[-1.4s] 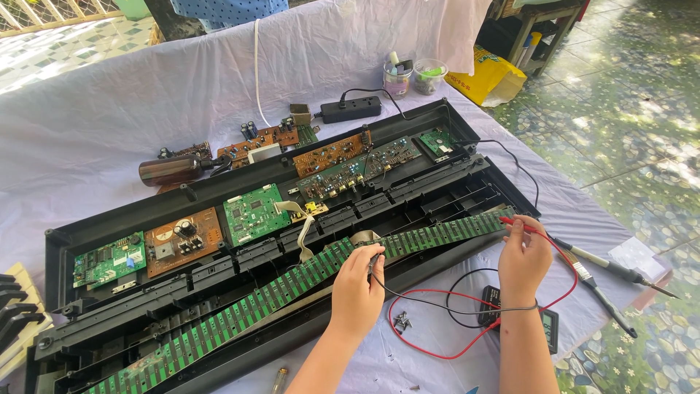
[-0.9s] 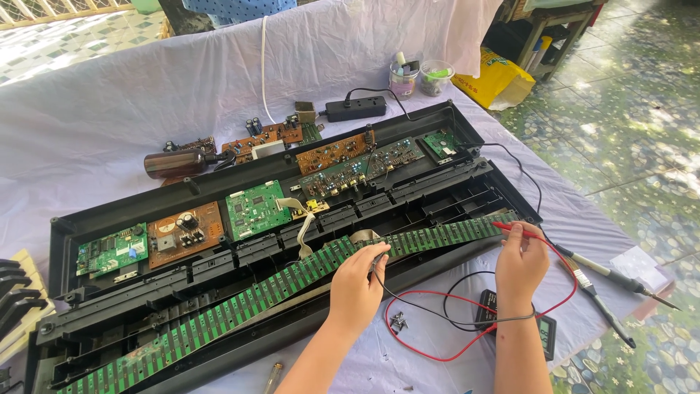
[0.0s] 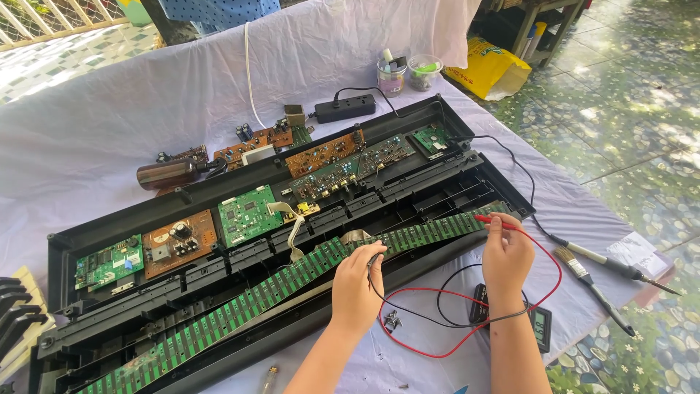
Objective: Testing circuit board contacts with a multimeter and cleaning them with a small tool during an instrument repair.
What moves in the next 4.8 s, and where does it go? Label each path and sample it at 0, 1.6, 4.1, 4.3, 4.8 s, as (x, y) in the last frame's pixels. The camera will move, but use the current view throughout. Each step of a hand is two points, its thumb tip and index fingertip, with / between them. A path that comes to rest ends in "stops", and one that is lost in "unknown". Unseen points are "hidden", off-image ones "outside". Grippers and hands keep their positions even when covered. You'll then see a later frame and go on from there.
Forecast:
red multimeter probe: (497, 221) (426, 302) hidden hidden hidden
black multimeter probe: (372, 262) (415, 297) hidden hidden hidden
left hand: (379, 258)/(384, 251) (401, 291)/(414, 282) (374, 269)/(390, 275) stops
right hand: (499, 220)/(489, 218) (407, 299)/(405, 281) outside outside/(618, 383) (500, 340)/(504, 312)

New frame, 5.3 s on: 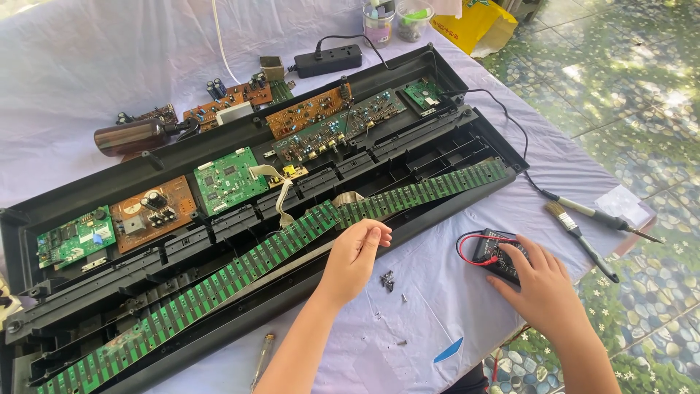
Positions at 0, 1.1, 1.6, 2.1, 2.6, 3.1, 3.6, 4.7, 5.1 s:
black digital multimeter: (503, 257) (483, 277) (480, 257) (491, 243) (515, 221) (508, 220) stops
small clear-handled screwdriver: (264, 359) (264, 359) (264, 359) (264, 359) (264, 359) (264, 359) (264, 359) (262, 372) (363, 239)
black-handled paintbrush: (580, 239) (580, 239) (580, 239) (580, 239) (580, 239) (580, 239) (591, 239) (559, 232) (559, 232)
left hand: (377, 229)/(392, 237) (378, 231)/(393, 238) (379, 232)/(393, 238) (381, 232)/(395, 240) (381, 233)/(395, 240) (382, 234)/(395, 242) (417, 291)/(428, 268) outside/(261, 387) (348, 326)/(321, 279)
right hand: (493, 280)/(503, 247) (502, 307)/(466, 264) (457, 265)/(493, 240) (474, 257)/(498, 222) (494, 232)/(518, 205) (601, 265)/(615, 248) (624, 267)/(625, 258) (393, 320)/(380, 295) (370, 244)/(354, 251)

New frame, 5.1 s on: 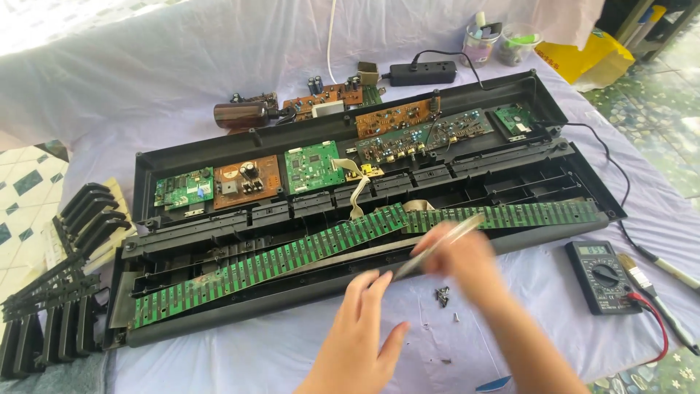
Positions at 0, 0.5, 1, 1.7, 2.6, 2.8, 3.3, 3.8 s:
small clear-handled screwdriver: (437, 247) (630, 212) (597, 205) (614, 210) (618, 212) (603, 215) (592, 210) (614, 213)
left hand: (405, 326)/(387, 275) (449, 273)/(437, 226) (440, 272)/(434, 226) (438, 273)/(437, 228) stops
right hand: (437, 256)/(419, 258) (640, 197)/(603, 216) (597, 190)/(573, 208) (615, 198)/(601, 201) (612, 203)/(606, 205) (591, 210)/(581, 213) (581, 207)/(571, 210) (601, 209)/(591, 209)

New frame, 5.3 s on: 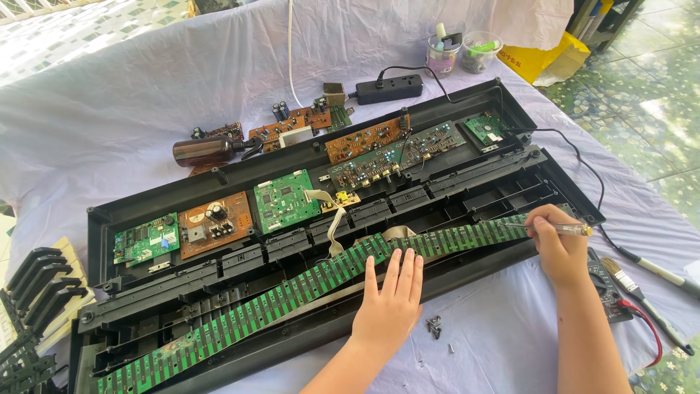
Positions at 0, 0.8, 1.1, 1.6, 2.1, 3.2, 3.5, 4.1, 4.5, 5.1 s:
small clear-handled screwdriver: (551, 228) (560, 227) (546, 231) (518, 233) stops
right hand: (540, 222)/(525, 227) (548, 220)/(532, 227) (538, 226)/(523, 229) (509, 228)/(497, 232) (505, 231)/(494, 234) (504, 229)/(492, 235) (504, 223)/(494, 233) (499, 220)/(494, 232) stops

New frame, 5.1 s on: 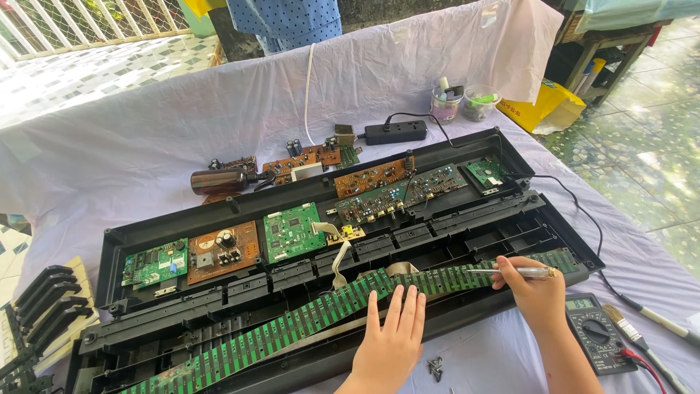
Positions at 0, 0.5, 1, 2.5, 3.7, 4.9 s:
small clear-handled screwdriver: (513, 273) (516, 274) (515, 272) (478, 280) (480, 280) (468, 282)
right hand: (501, 260)/(496, 268) (502, 261)/(496, 269) (502, 259)/(496, 269) (468, 272)/(461, 276) (467, 272)/(462, 274) (457, 283)/(453, 279)

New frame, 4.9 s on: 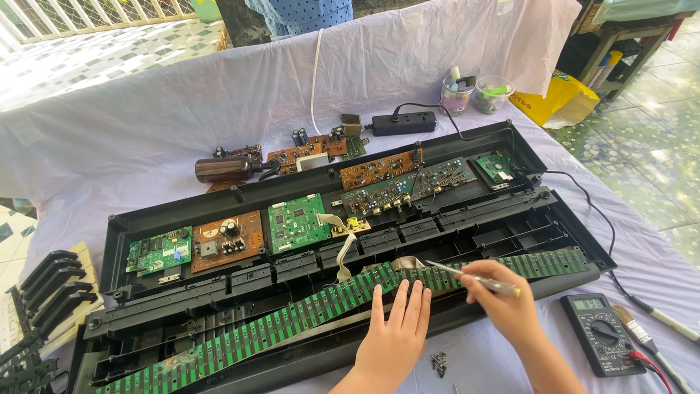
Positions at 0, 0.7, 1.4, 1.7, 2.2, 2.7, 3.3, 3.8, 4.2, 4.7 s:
small clear-handled screwdriver: (475, 279) (480, 277) (536, 268) (527, 268) (567, 265) (592, 265) (611, 267) (587, 268) (609, 268) (611, 270)
right hand: (464, 279)/(460, 276) (471, 270)/(467, 279) (528, 258)/(519, 271) (515, 257)/(508, 269) (555, 253)/(543, 265) (583, 253)/(572, 262) (608, 252)/(601, 262) (576, 255)/(566, 266) (598, 260)/(597, 260) (594, 262)/(590, 262)

